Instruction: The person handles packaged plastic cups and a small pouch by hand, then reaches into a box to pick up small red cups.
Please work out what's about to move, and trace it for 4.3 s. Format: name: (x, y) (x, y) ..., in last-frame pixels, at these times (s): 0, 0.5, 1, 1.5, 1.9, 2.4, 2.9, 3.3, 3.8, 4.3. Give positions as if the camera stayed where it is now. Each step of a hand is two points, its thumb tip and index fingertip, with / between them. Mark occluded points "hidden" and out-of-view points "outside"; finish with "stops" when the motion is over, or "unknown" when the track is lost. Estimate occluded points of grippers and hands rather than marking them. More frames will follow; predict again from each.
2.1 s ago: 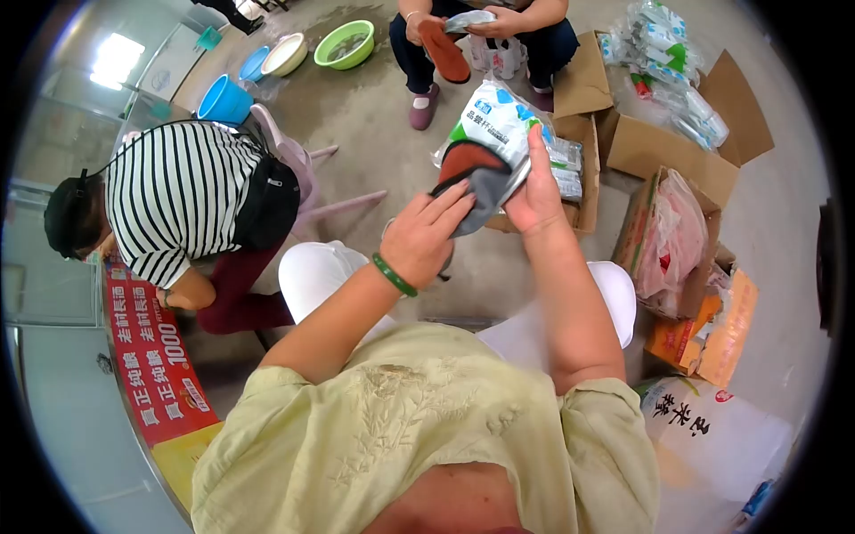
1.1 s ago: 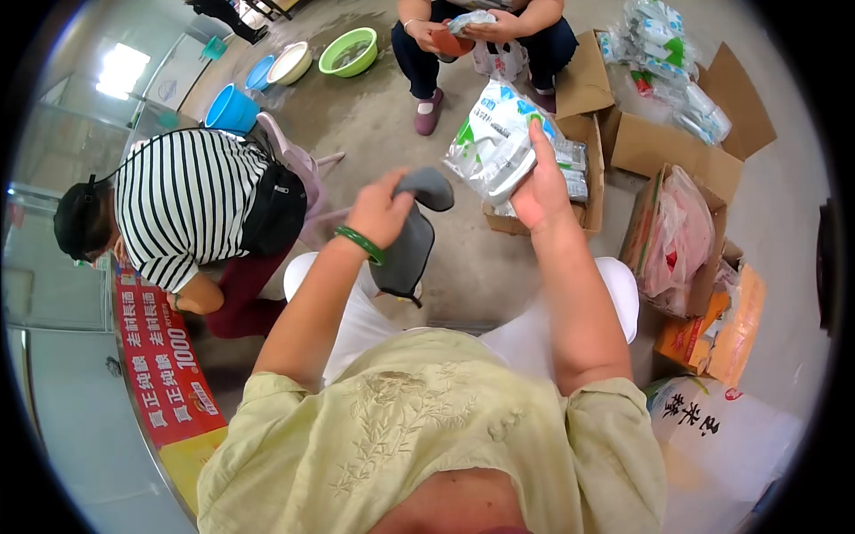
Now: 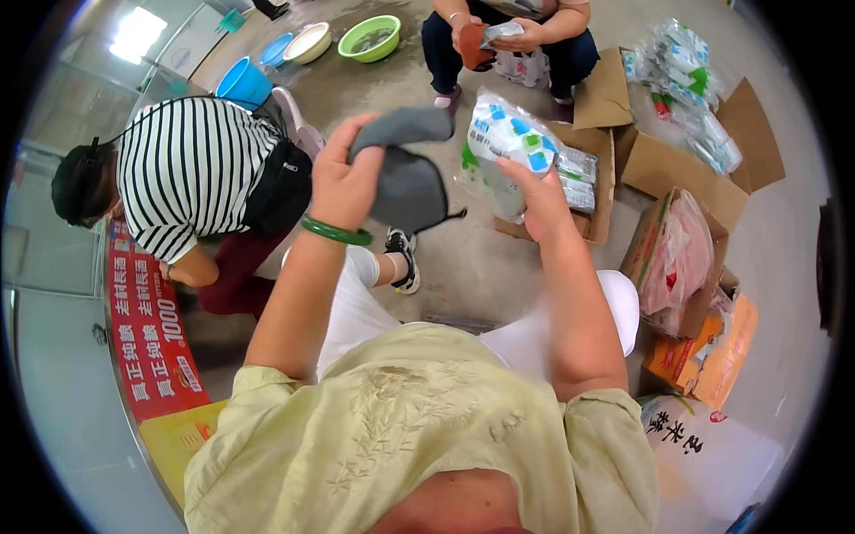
gray and rust-red cloth: (405, 171) (477, 189) (381, 171) (471, 181) (377, 205) (445, 189) (429, 157) (532, 190) (467, 253) (446, 234)
wrapped pack of plastic cups: (508, 152) (494, 191) (498, 174) (504, 187) (488, 179) (487, 181) (521, 154) (533, 148) (538, 154) (489, 148)
left hand: (380, 149)/(386, 121) (463, 185)/(483, 158) (357, 152)/(367, 125) (448, 188)/(477, 156) (365, 183)/(376, 163) (426, 178)/(449, 147) (402, 122)/(407, 96) (506, 240)/(535, 212) (480, 232)/(480, 193) (469, 186)/(460, 156)
right hand: (505, 158)/(510, 137) (475, 203)/(476, 170) (504, 172)/(503, 150) (479, 208)/(479, 170) (492, 199)/(498, 159) (499, 202)/(498, 162) (549, 138)/(526, 127) (569, 166)/(536, 152) (572, 147)/(546, 135) (540, 148)/(521, 148)

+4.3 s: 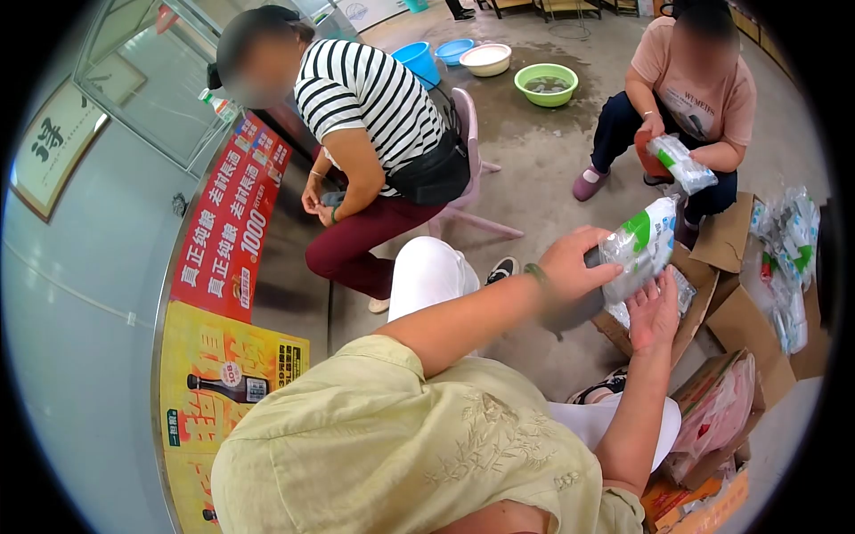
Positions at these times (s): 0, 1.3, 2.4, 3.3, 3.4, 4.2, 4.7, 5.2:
gray and rust-red cloth: (577, 302) (672, 305) (617, 310) (582, 336) (580, 335) (580, 278) (619, 292) (582, 311)
wrapped pack of plastic cups: (639, 248) (663, 265) (681, 292) (668, 286) (672, 285) (653, 251) (683, 257) (677, 265)
left hand: (616, 273)/(618, 244) (635, 312)/(660, 300) (600, 323)/(624, 297) (614, 319)/(613, 311) (614, 316)/(618, 308) (608, 233)/(608, 227) (637, 282)/(642, 246) (593, 293)/(598, 284)
right hand: (673, 267)/(656, 258) (695, 285)/(677, 259) (712, 285)/(698, 262) (705, 283)/(690, 257) (711, 283)/(696, 257) (647, 273)/(657, 254) (675, 271)/(677, 255) (680, 276)/(686, 262)

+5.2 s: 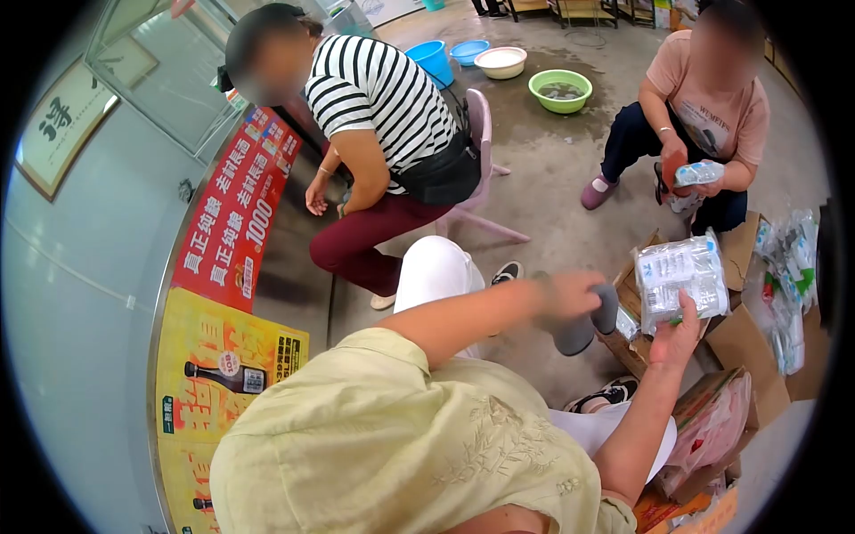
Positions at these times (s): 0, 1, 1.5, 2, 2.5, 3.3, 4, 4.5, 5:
gray and rust-red cloth: (585, 320) (533, 334) (636, 289) (539, 247) (624, 259) (550, 299) (551, 327) (566, 325) (564, 326)
wrapped pack of plastic cups: (681, 280) (683, 273) (631, 264) (623, 282) (619, 302) (713, 283) (735, 430) (780, 380) (799, 357)
left hand: (597, 304)/(602, 294) (560, 319)/(570, 313) (614, 310)/(639, 297) (547, 219)/(551, 203) (601, 273)/(634, 246) (553, 278)/(573, 269) (563, 316)/(572, 313) (571, 319)/(578, 320) (571, 316)/(574, 317)
right hand: (685, 292)/(691, 278) (681, 287)/(689, 270) (617, 296)/(633, 274) (622, 298)/(635, 271) (612, 308)/(621, 279) (707, 295)/(706, 280) (731, 444)/(729, 437) (776, 385)/(773, 387) (796, 354)/(792, 359)

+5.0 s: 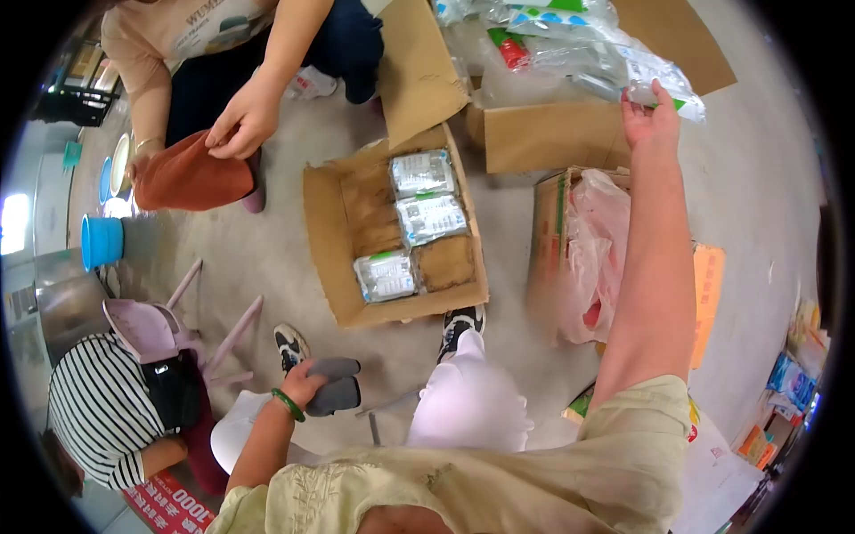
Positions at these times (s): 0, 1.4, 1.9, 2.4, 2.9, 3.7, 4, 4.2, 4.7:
gray and rust-red cloth: (333, 387) outside outside (223, 464) (201, 532) (258, 530) outside (274, 512) (228, 526)
wrapped pack of plastic cups: (660, 83) (623, 215) stops
wrapped pack of plastic cups: (433, 219) hidden hidden (327, 360) (328, 336) (354, 296) (325, 267) (342, 303) (330, 312)
left hand: (327, 376)/(332, 363) outside outside (212, 466)/(210, 446) (168, 533)/(156, 517) (244, 530)/(251, 519) outside (299, 515)/(291, 523) (210, 532)/(193, 507)
right hand: (650, 83)/(645, 87) (288, 492)/(278, 468) (266, 527)/(249, 491) (293, 527)/(280, 507) outside/(267, 518) outside/(280, 514) (283, 518)/(258, 485) outside/(276, 505) outside/(259, 518)

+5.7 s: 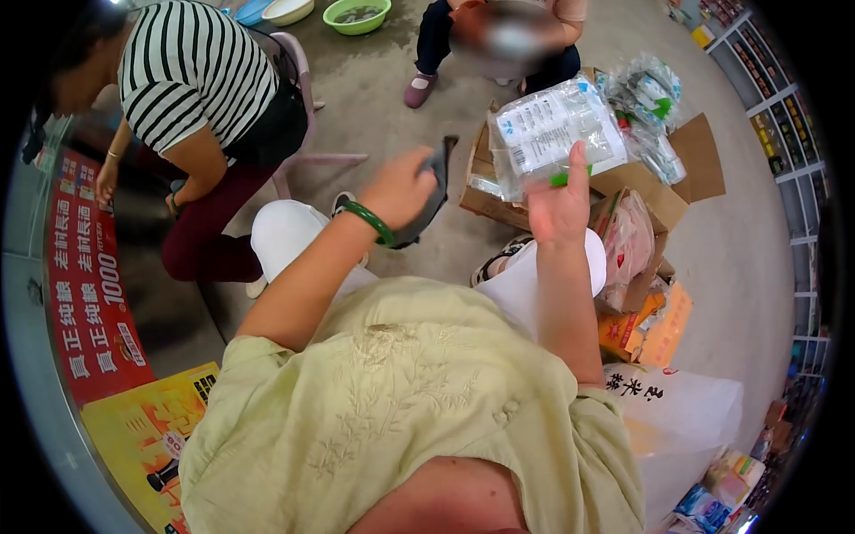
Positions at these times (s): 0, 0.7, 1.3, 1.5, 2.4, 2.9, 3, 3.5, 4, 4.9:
gray and rust-red cloth: (425, 195) (466, 173) (477, 237) (415, 178) (443, 224) (469, 128) (458, 167) (395, 173) (443, 198) (401, 178)
wrapped pack of plastic cups: (554, 136) (525, 135) (562, 102) (567, 115) (553, 110) (525, 141) (520, 159) (495, 156) (458, 149) (479, 148)
left hand: (422, 176)/(427, 153) (473, 163)/(458, 120) (462, 219)/(475, 200) (408, 151)/(419, 138) (431, 200)/(437, 186) (482, 184)/(497, 154) (475, 177)/(486, 150) (389, 127)/(399, 125) (472, 166)/(438, 138) (422, 120)/(426, 110)
right hand: (582, 147)/(571, 127) (527, 148)/(512, 128) (587, 120)/(569, 88) (585, 131)/(573, 103) (567, 129)/(567, 100) (480, 157)/(480, 139) (474, 179)/(474, 158) (484, 169)/(502, 142) (466, 202)/(476, 158) (497, 169)/(479, 144)

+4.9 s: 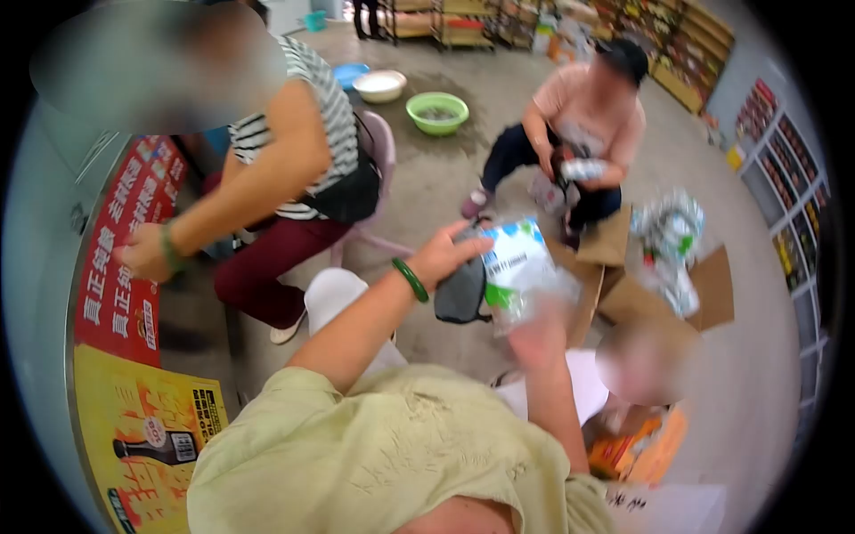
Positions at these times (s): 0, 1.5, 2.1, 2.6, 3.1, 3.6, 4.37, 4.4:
gray and rust-red cloth: (462, 283) (432, 338) (443, 329) (434, 332) stops
wrapped pack of plastic cups: (526, 272) (627, 301) stops
left hand: (491, 242)/(493, 232) (439, 311)/(444, 315) (449, 305)/(450, 307) (444, 311)/(445, 310) (448, 318)/(449, 314) stops
right hand: (536, 291)/(526, 268) (642, 320)/(632, 304) (636, 313)/(624, 300) stops

